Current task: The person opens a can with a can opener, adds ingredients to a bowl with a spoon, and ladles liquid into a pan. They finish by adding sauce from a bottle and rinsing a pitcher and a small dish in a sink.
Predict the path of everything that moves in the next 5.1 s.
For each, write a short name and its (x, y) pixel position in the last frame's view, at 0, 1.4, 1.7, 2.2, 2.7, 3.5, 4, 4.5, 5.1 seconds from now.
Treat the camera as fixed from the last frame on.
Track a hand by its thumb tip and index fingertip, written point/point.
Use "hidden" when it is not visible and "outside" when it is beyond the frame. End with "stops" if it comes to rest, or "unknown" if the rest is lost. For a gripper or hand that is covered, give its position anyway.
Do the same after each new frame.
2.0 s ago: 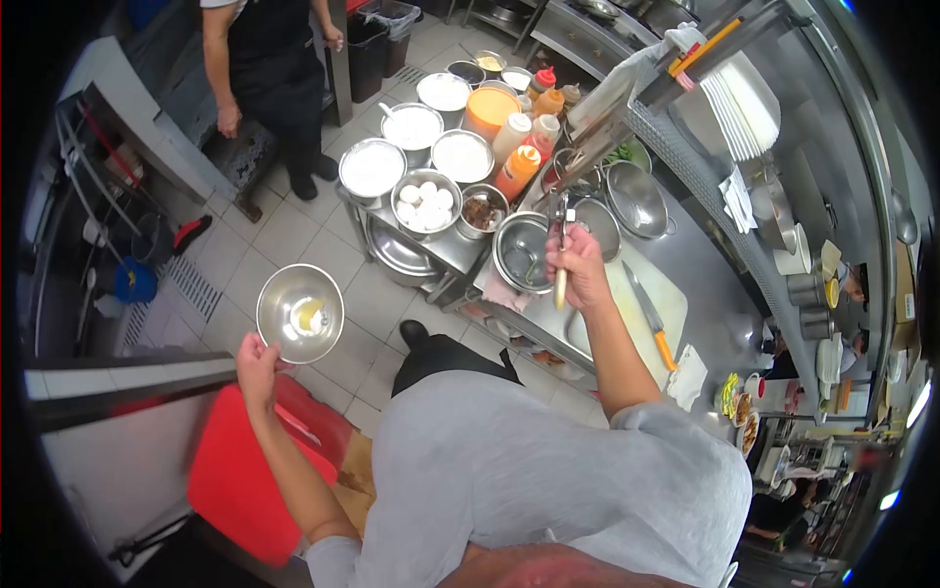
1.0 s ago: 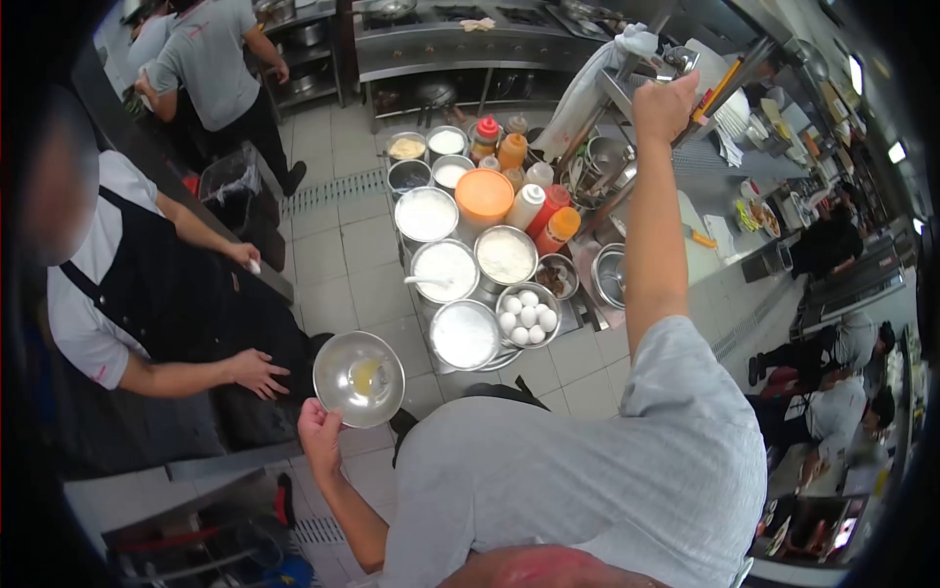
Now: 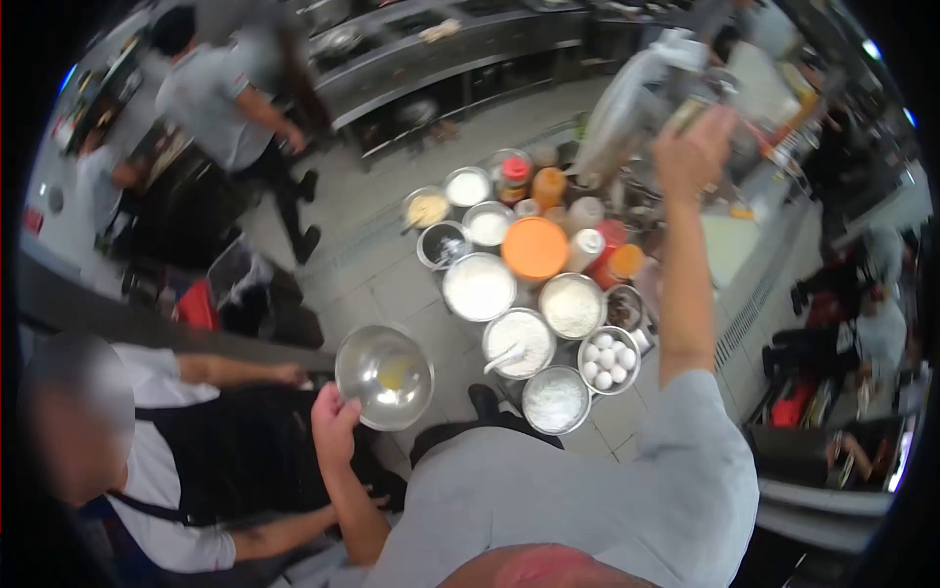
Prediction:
small steel mixing bowl: (385, 378) (222, 181) (194, 179) (174, 124) (158, 142) (140, 161) hidden hidden hidden
left hand: (357, 402)/(354, 393) (211, 199)/(209, 202) (180, 197)/(181, 199) (167, 240)/(170, 244) (164, 235)/(168, 238) (162, 231)/(167, 231) (168, 240)/(172, 242) (223, 243)/(227, 254) (275, 162)/(280, 170)
right hand: (682, 122)/(721, 105) (238, 163)/(242, 169) (206, 162)/(211, 161) (182, 120)/(183, 121) (162, 136)/(164, 138) (146, 154)/(146, 154) (154, 165)/(156, 169) (253, 173)/(266, 174) (342, 163)/(348, 171)

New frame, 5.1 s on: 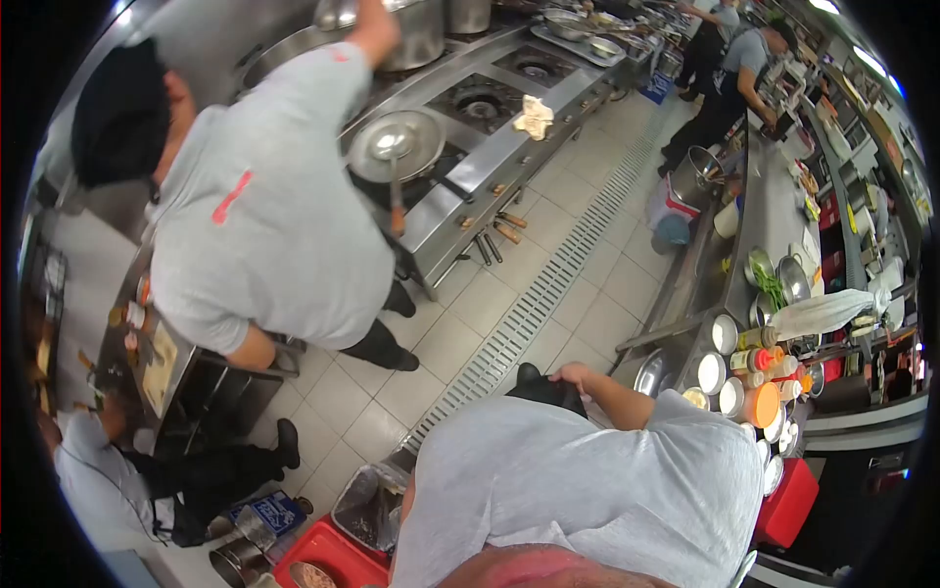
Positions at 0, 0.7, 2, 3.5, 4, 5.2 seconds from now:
left hand: (431, 404)/(433, 405) (647, 200)/(650, 202) (762, 53)/(767, 51) (702, 110)/(707, 122) (710, 128)/(706, 131) (802, 107)/(800, 104)
right hand: (546, 377)/(549, 380) (616, 269)/(612, 269) (697, 179)/(692, 187) (708, 119)/(707, 121) (720, 140)/(723, 142) (736, 162)/(739, 165)

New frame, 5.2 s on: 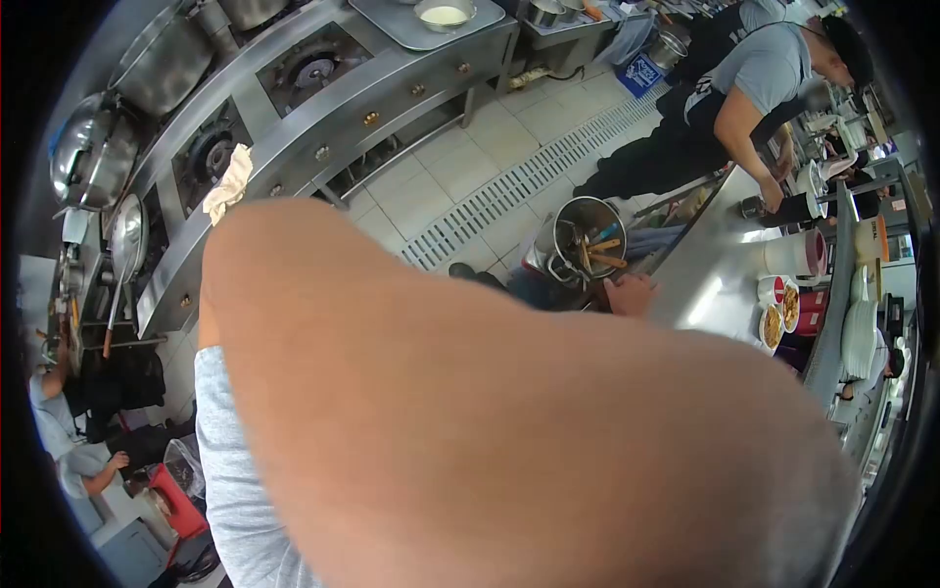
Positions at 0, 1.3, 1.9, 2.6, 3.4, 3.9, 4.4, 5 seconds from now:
crumpled beige cloth: (228, 184) (228, 184) (228, 184) (228, 184) (238, 178) (358, 118) (271, 233) (393, 141)
left hand: (686, 531)/(707, 494) (459, 334)/(439, 338) (399, 343)/(391, 354) (362, 320)/(357, 319) (240, 186)/(228, 182) (366, 140)/(358, 136) (268, 229)/(272, 223) (387, 148)/(394, 147)

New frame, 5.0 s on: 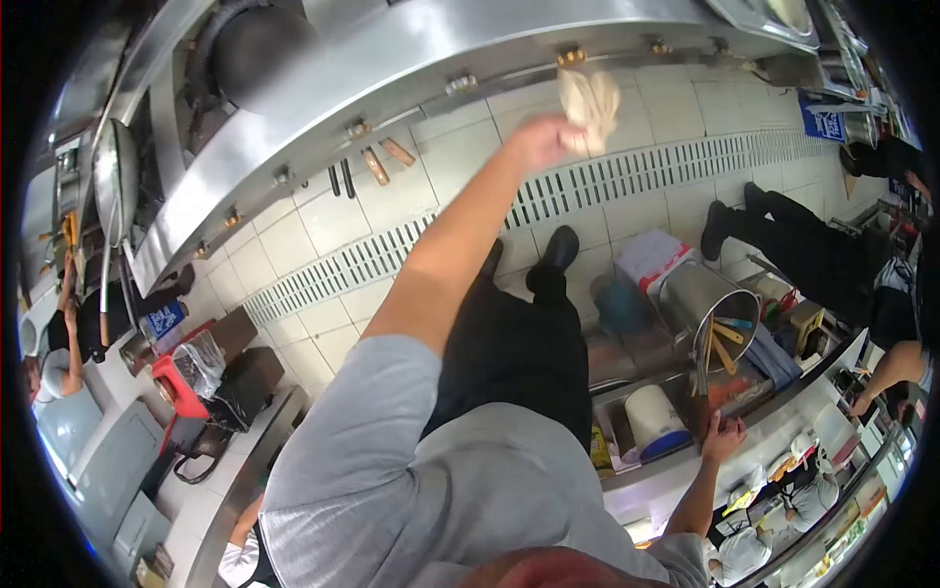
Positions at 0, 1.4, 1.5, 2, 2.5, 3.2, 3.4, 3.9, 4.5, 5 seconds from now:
crumpled beige cloth: (589, 109) (351, 31) stops
left hand: (583, 126)/(588, 120) (643, 423)/(633, 425) (654, 432)/(644, 435) (694, 471)/(692, 465) (672, 471)/(656, 454) (733, 463)/(731, 443) (723, 493)/(734, 464) (674, 512)/(674, 507) (677, 514)/(685, 512) (681, 512)/(684, 506)
right hand: (719, 411)/(724, 420) (734, 444)/(737, 441) (719, 453)/(726, 447) (614, 410)/(619, 401) (686, 445)/(666, 435) (689, 450)/(685, 442) (721, 475)/(720, 475) (705, 469)/(713, 470) outside outside

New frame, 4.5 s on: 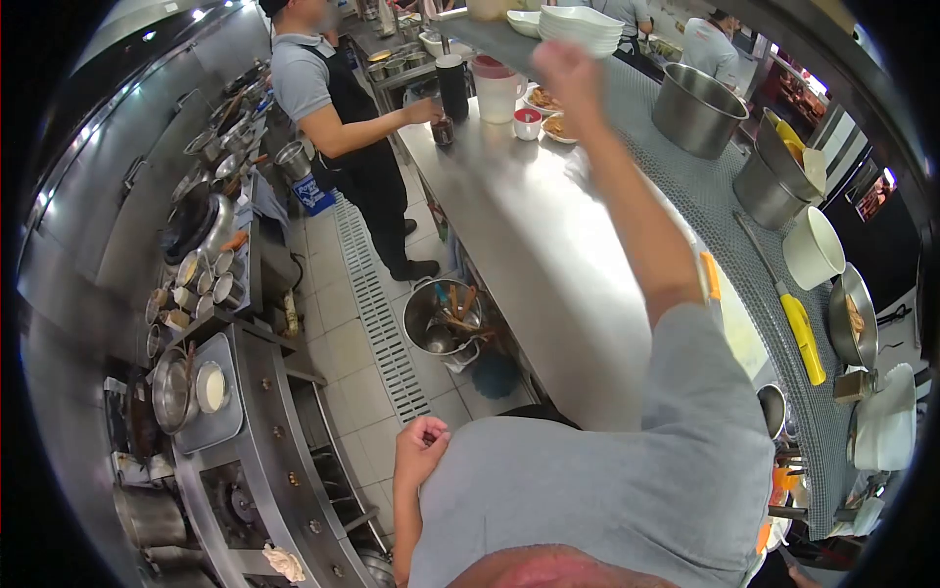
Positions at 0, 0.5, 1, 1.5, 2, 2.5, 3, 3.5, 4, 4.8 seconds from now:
right hand: (536, 57)/(543, 48) (690, 6)/(693, 7) (716, 25)/(716, 29) (719, 30)/(719, 34) (719, 34)/(716, 36) (715, 32)/(714, 30) (671, 30)/(669, 25) (372, 131)/(362, 127) (419, 447)/(415, 439) (468, 574)/(483, 568)

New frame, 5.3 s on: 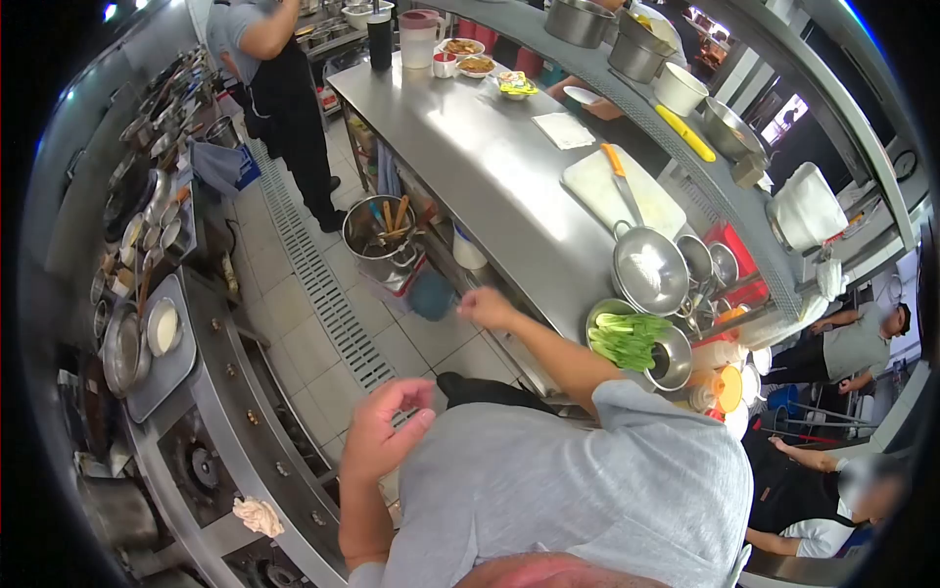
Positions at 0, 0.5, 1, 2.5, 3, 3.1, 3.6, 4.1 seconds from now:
left hand: (431, 414)/(430, 388) (574, 340)/(592, 290) (573, 245)/(561, 260) (666, 84)/(626, 97) (662, 112)/(617, 128) (663, 127)/(633, 155) (614, 226)/(582, 213) (487, 269)/(477, 279)
right hand: (459, 313)/(465, 309) (466, 241)/(474, 198) (472, 237)/(477, 200) (471, 236)/(475, 200) (472, 233)/(474, 200) (472, 234)/(474, 200) (471, 233)/(473, 208) (620, 181)/(624, 182)

